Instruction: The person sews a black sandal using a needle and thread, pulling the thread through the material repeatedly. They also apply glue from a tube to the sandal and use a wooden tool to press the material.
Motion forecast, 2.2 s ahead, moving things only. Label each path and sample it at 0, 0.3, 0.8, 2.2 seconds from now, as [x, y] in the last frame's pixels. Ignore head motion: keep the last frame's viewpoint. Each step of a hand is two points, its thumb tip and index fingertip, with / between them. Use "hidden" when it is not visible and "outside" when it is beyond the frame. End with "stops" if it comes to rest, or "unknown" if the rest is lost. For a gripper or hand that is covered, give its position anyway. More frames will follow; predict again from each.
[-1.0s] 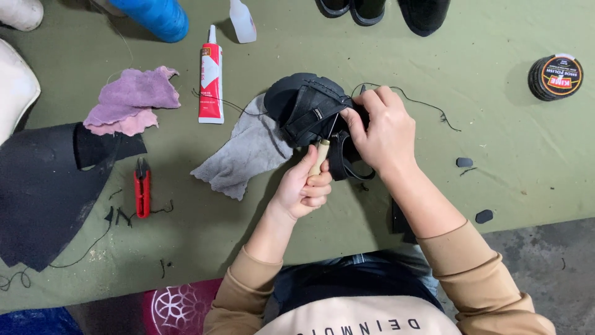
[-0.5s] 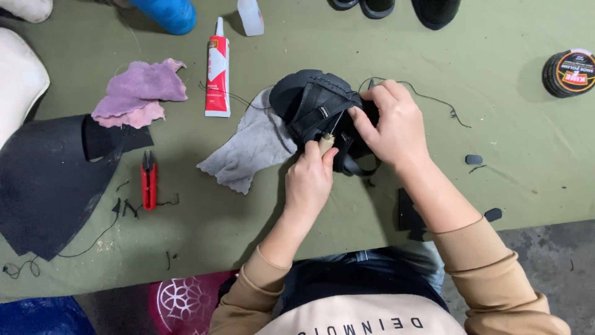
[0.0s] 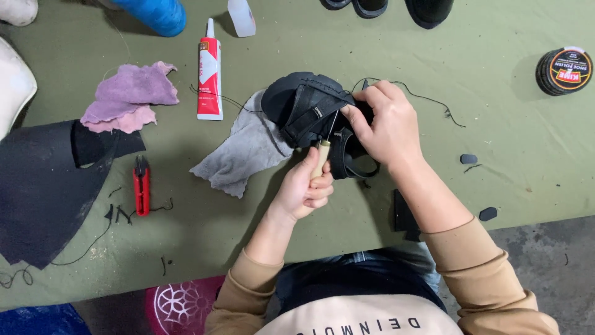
black sandal: [318, 117] [318, 116] [325, 105] [343, 110]
wooden-handled sewing awl: [324, 149] [325, 147] [321, 167] [322, 129]
black sewing thread: [364, 79] [364, 79] [362, 75] [367, 98]
left hand: [314, 147]/[327, 168] [328, 154]/[325, 167] [314, 169]/[327, 186] [325, 136]/[309, 153]
right hand: [346, 107]/[357, 101] [346, 104]/[354, 97] [357, 94]/[363, 91] [368, 100]/[370, 102]

